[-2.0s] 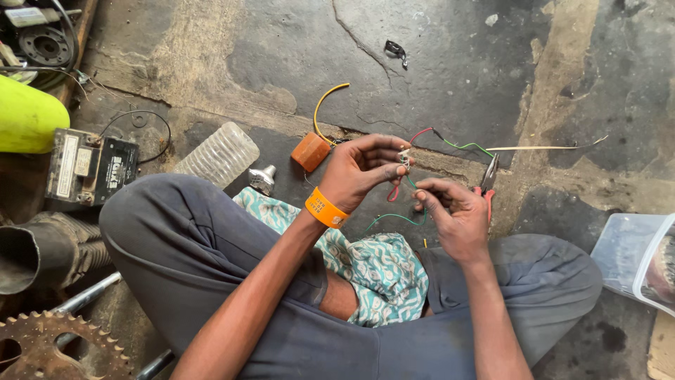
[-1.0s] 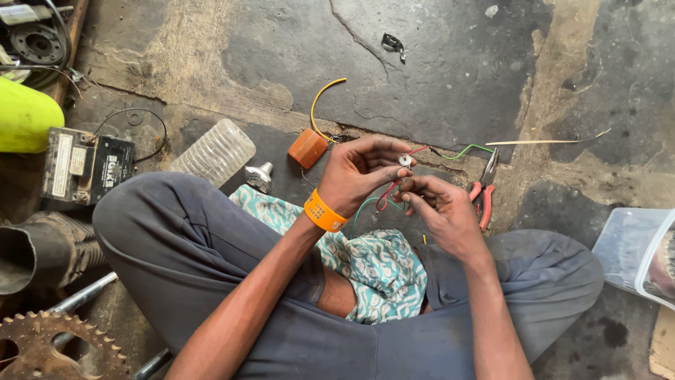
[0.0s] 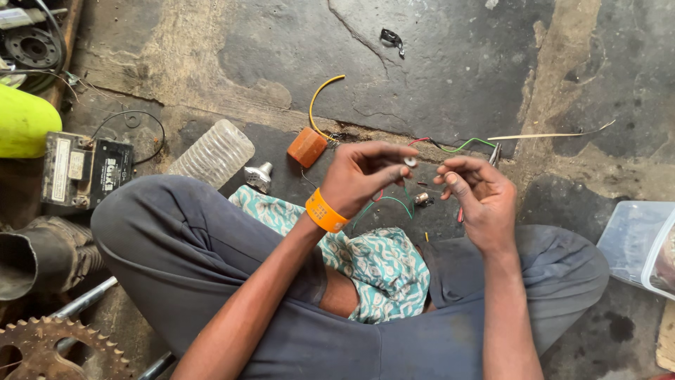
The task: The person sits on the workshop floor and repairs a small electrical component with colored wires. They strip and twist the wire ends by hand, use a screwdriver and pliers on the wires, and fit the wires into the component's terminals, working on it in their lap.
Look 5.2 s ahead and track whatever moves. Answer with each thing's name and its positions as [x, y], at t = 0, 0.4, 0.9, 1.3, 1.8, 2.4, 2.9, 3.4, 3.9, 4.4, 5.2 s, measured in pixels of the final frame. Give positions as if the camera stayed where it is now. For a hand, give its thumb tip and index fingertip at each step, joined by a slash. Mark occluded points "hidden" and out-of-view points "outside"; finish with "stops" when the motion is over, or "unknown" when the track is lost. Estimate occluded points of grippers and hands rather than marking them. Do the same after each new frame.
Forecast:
small white contact disc: [410, 161] [359, 117] [326, 105] [386, 153] [386, 155] [390, 158] stops
small dark contact disc: hidden hidden [362, 141] [372, 144] [384, 148] [399, 152] stops
long teal wire: [390, 198] [372, 176] [349, 141] [349, 133] [350, 124] [350, 124] [345, 122] stops
red wire: [380, 196] [378, 163] [311, 168] [330, 117] stops
short light green wire: [470, 141] [476, 137] [378, 117] stops
small metal coil spring: [375, 154] [363, 145] hidden hidden hidden hidden hidden hidden hidden hidden hidden
left hand: [403, 172]/[413, 155] [356, 128]/[361, 107] [322, 121]/[322, 96] [378, 160]/[387, 145] [379, 167]/[387, 144] [385, 163]/[392, 146] stops
right hand: [449, 176]/[447, 162] [511, 160]/[512, 149] [429, 175]/[428, 168] [378, 164]/[380, 149] [388, 155]/[386, 143] [411, 161]/[405, 147] [410, 168]/[408, 150] [411, 169]/[408, 152] [407, 172]/[404, 154] stops

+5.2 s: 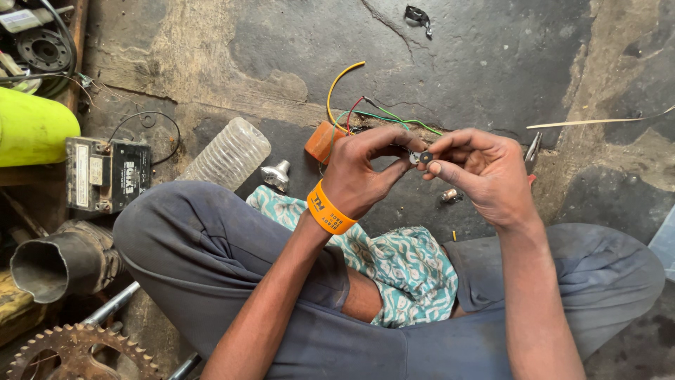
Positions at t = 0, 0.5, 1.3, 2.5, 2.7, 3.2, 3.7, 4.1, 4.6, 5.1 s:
small white contact disc: [415, 157] [417, 158] [421, 159] [422, 156] [420, 156] [420, 156] [434, 205] [447, 246] stops
small dark contact disc: [426, 156] [429, 158] [440, 165] [436, 163] [438, 163] [443, 162] [442, 163] [429, 156] [424, 150] [419, 139]
long teal wire: [365, 114] [367, 116] [373, 118] [400, 155] [398, 152] [396, 159] [393, 166] [404, 200] stops
red wire: [349, 114] [353, 120] [356, 123] [402, 201] [401, 199] [406, 206] [412, 212] [400, 232] stops
short light green wire: [407, 121] [407, 121] [407, 121] [407, 121] [407, 121] [407, 121] [407, 121] [449, 116] [449, 124] [444, 131]
left hand: [410, 162]/[419, 143] [413, 164]/[418, 143] [416, 165]/[422, 148] [425, 168]/[427, 145] [423, 166]/[426, 146] [419, 166]/[427, 146] [428, 178]/[421, 152] [421, 160]/[421, 149] [416, 152]/[416, 140] [413, 138]/[419, 132]
right hand: [434, 168]/[433, 148] [438, 168]/[437, 148] [446, 170]/[447, 162] [445, 163]/[443, 160] [448, 164]/[444, 159] [452, 161]/[447, 154] [447, 162]/[445, 156] [441, 159]/[435, 152] [435, 150]/[430, 147] [434, 140]/[425, 138]

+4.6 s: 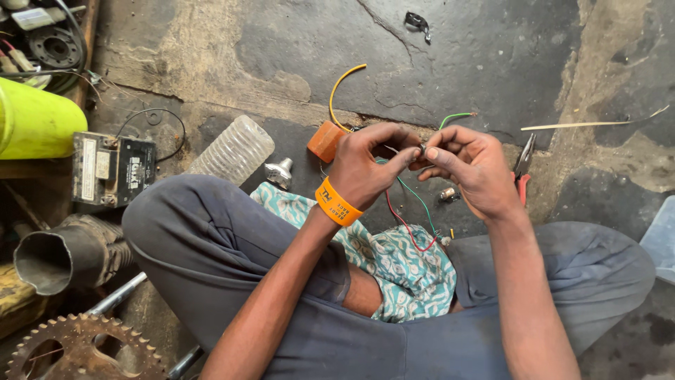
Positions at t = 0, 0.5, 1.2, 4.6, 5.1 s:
left hand: [415, 151]/[415, 140] [411, 139]/[418, 133] [353, 108]/[357, 104] outside/[205, 368] outside

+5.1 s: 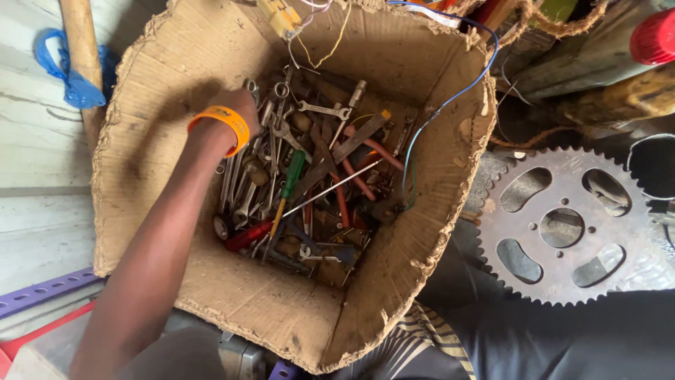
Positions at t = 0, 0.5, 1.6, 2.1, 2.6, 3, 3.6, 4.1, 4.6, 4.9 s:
wooden-handled screwdriver: [299, 122] hidden outside outside outside outside outside outside outside outside
left hand: [249, 125]/[243, 121] [230, 152]/[230, 144] outside outside outside outside outside outside outside outside

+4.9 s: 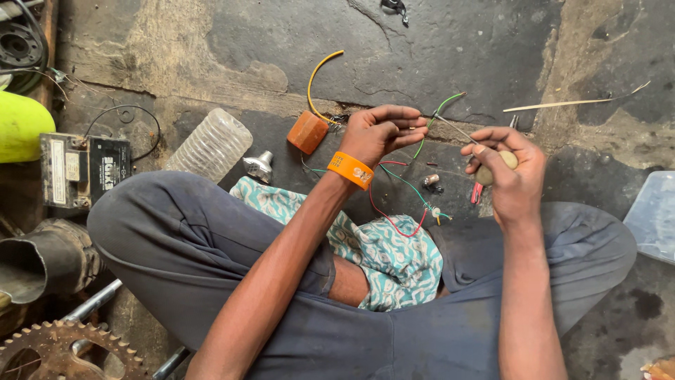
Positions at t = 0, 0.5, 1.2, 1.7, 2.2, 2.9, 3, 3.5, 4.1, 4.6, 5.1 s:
wooden-handled screwdriver: [488, 151] [485, 152] [483, 153] [472, 157] [467, 156] [459, 150] [460, 149] [455, 156] [453, 167] stops
small white contact disc: [436, 212] [436, 212] [436, 212] [436, 212] [436, 212] [435, 215] [434, 214] [437, 199] [430, 182] [431, 178] [424, 178]
small dark contact disc: [436, 115] [430, 116] [427, 117] [417, 130] [406, 127] [403, 147] stops
long teal wire: [392, 174] [392, 174] [392, 174] [392, 174] [392, 174] [392, 174] [371, 159] [366, 163] [362, 163] [485, 156] [452, 167]
red wire: [380, 212] [380, 212] [380, 212] [380, 212] [380, 212] [380, 212] [380, 212] [370, 188] [368, 181] stops
small metal coil spring: [427, 207] [427, 207] [427, 207] [427, 207] [427, 207] hidden hidden hidden [424, 185] [420, 184] [416, 182]
left hand: [397, 130]/[416, 114] [407, 128]/[417, 115] [408, 130]/[414, 114] [412, 125]/[418, 119] [394, 147]/[399, 137] [432, 216]/[435, 202] [435, 214]/[436, 204] [441, 201]/[438, 189] [438, 188]/[433, 169] [424, 184]/[421, 174] [424, 184]/[423, 170]
right hand: [477, 147]/[475, 137] [473, 148]/[471, 138] [470, 149]/[467, 139] [457, 154]/[453, 145] [459, 154]/[452, 145] [446, 158]/[451, 144] [446, 158]/[451, 143] [455, 156]/[462, 143] [443, 176]/[438, 165] [551, 119]/[564, 109] [439, 172]/[434, 162]

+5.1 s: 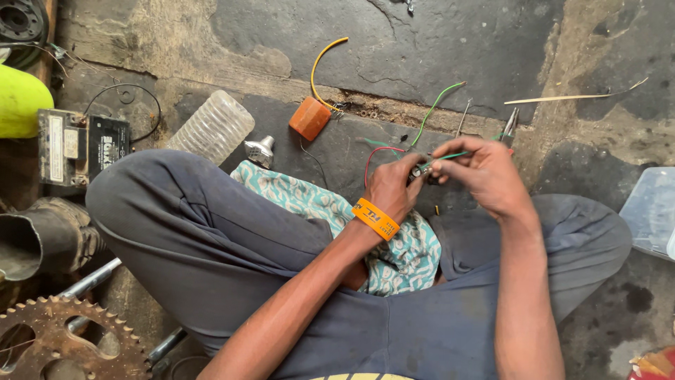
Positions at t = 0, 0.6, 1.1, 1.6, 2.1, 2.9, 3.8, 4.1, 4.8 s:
small white contact disc: [424, 169] [432, 170] [412, 117] [428, 145] stops
small dark contact disc: [404, 138] [404, 138] [404, 138] [404, 138] hidden hidden [426, 146] [426, 146] hidden
long teal wire: [454, 155] [486, 150] [474, 144] [476, 136] [484, 164] [450, 98] [507, 118] [498, 101] [549, 130]
red wire: [367, 169] [366, 171] [371, 157] [395, 218] stops
small metal coil spring: [417, 172] [420, 175] [414, 183] [420, 185] stops
left hand: [423, 176]/[422, 162] [419, 181]/[422, 167] [420, 190]/[411, 156] [401, 165]/[393, 146] [415, 165]/[413, 159] [411, 137]/[415, 129] [426, 155]/[427, 110] [418, 143]/[424, 139] [389, 140]/[405, 122]
right hand: [438, 164]/[433, 154] [533, 125]/[542, 112] [545, 126]/[551, 109] [547, 129]/[551, 109] [526, 134]/[530, 103] [479, 129]/[454, 138] [456, 135]/[450, 136] [444, 144]/[439, 141] [460, 121]/[457, 121]

